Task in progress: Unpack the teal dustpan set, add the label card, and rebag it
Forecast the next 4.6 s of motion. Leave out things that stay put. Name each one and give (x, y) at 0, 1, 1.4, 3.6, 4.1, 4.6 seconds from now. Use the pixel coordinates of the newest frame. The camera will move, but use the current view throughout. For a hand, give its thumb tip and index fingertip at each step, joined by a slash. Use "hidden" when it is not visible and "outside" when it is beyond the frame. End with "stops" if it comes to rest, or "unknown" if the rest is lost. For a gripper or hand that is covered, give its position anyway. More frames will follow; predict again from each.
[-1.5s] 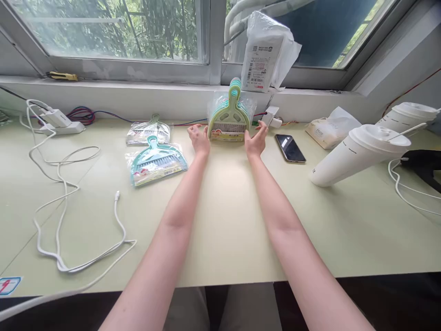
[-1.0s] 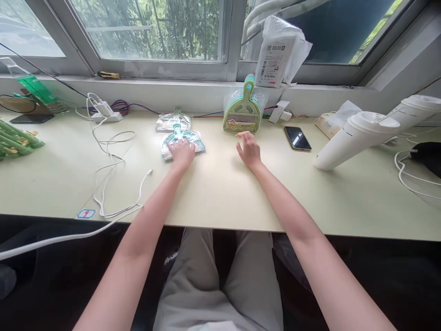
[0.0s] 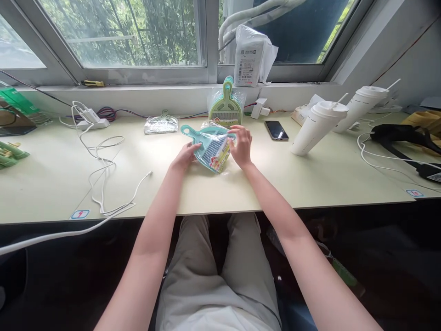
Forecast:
teal dustpan: (209, 147) (212, 141) (213, 140) (220, 158) (210, 154) (212, 157)
small teal hand brush: (210, 147) (213, 142) (214, 141) (216, 163) (252, 156) (255, 155)
colorful label card: (221, 154) (220, 147) (221, 146) (272, 148) stops
clear plastic bag: (216, 148) (217, 143) (217, 139) (148, 153) stops
left hand: (202, 145)/(201, 144) (203, 158)/(201, 149) (194, 149)/(187, 139) (211, 142)/(215, 150) (192, 149)/(193, 154) (194, 150)/(194, 156)
right hand: (229, 139)/(226, 135) (222, 143)/(229, 134) (223, 142)/(229, 135) (213, 147)/(215, 152) (250, 142)/(250, 145) (245, 150)/(247, 146)

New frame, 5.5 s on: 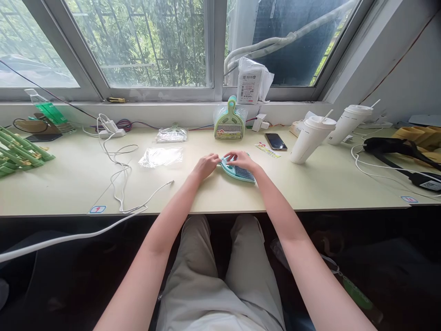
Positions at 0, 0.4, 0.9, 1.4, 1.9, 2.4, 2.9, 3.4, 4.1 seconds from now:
teal dustpan: (236, 171) (232, 170) (213, 151) (198, 150) (198, 149) (202, 147) (215, 148) (210, 147) (211, 147)
small teal hand brush: (237, 170) (232, 170) (213, 152) (199, 150) (199, 150) (203, 148) (215, 148) stops
colorful label card: (267, 150) (267, 150) (267, 150) (259, 147) (235, 164) (229, 159) (216, 170) (231, 179) (220, 158)
left hand: (214, 165)/(222, 165) (215, 161)/(220, 152) (210, 151)/(208, 149) (198, 153)/(191, 146) (197, 152)/(192, 147) (200, 151)/(195, 145) (218, 157)/(211, 147) (210, 155)/(201, 143) (212, 158)/(205, 144)
right hand: (227, 164)/(224, 158) (225, 163)/(223, 157) (253, 148)/(257, 144) (246, 152)/(248, 151) (232, 162)/(226, 158) (228, 152)/(229, 151) (214, 154)/(221, 145) (228, 151)/(234, 145) (232, 151)/(232, 151)

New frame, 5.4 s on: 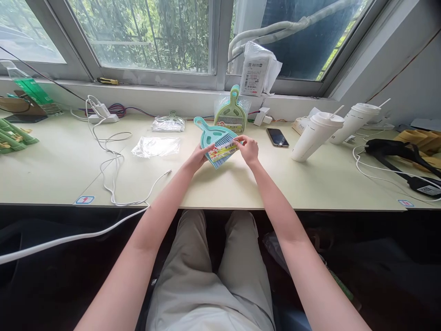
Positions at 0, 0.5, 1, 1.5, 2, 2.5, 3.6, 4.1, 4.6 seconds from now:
teal dustpan: (218, 143) (218, 141) (216, 136) (216, 136) (215, 137) (224, 138) (229, 142) (230, 140) (230, 138)
small teal hand brush: (218, 144) (219, 142) (217, 136) (216, 136) (216, 137) (225, 138) (229, 141) (230, 139) (230, 137)
colorful label card: (223, 151) (224, 149) (223, 144) (223, 145) (222, 145) (230, 144) (234, 145) stops
clear plastic bag: (156, 147) (156, 147) (156, 147) (156, 147) (156, 147) (166, 143) (195, 148) stops
left hand: (215, 145)/(216, 141) (216, 151)/(212, 137) (213, 147)/(209, 133) (214, 148)/(209, 134) (214, 147)/(208, 134) (185, 151)/(191, 149) unknown
right hand: (234, 140)/(233, 141) (238, 135)/(246, 128) (223, 144)/(226, 140) (223, 144)/(226, 141) (223, 145)/(223, 143) (231, 144)/(232, 142) (235, 147)/(237, 144) stops

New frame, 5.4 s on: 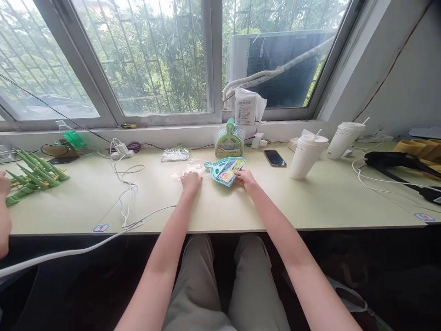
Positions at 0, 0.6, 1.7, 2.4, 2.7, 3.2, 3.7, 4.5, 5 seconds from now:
teal dustpan: (226, 170) (219, 174) (216, 164) (217, 163) (221, 158) stops
small teal hand brush: (226, 170) (219, 174) (217, 164) (217, 163) (222, 159) stops
colorful label card: (232, 173) (229, 174) (224, 168) (224, 169) (226, 166) stops
clear plastic bag: (188, 171) (181, 173) (205, 152) (213, 152) (221, 152) (227, 150) (226, 154) (227, 158) (226, 160)
left hand: (203, 177)/(199, 177) (186, 174)/(187, 174) (195, 161)/(196, 160) (200, 161)/(209, 161) (210, 164)/(217, 164) (223, 173)/(228, 170) (221, 173)/(220, 164) stops
right hand: (234, 172)/(234, 170) (228, 175)/(227, 173) (224, 169)/(225, 168) (222, 169)/(224, 169) (225, 166)/(227, 166) (230, 164)/(232, 162) stops

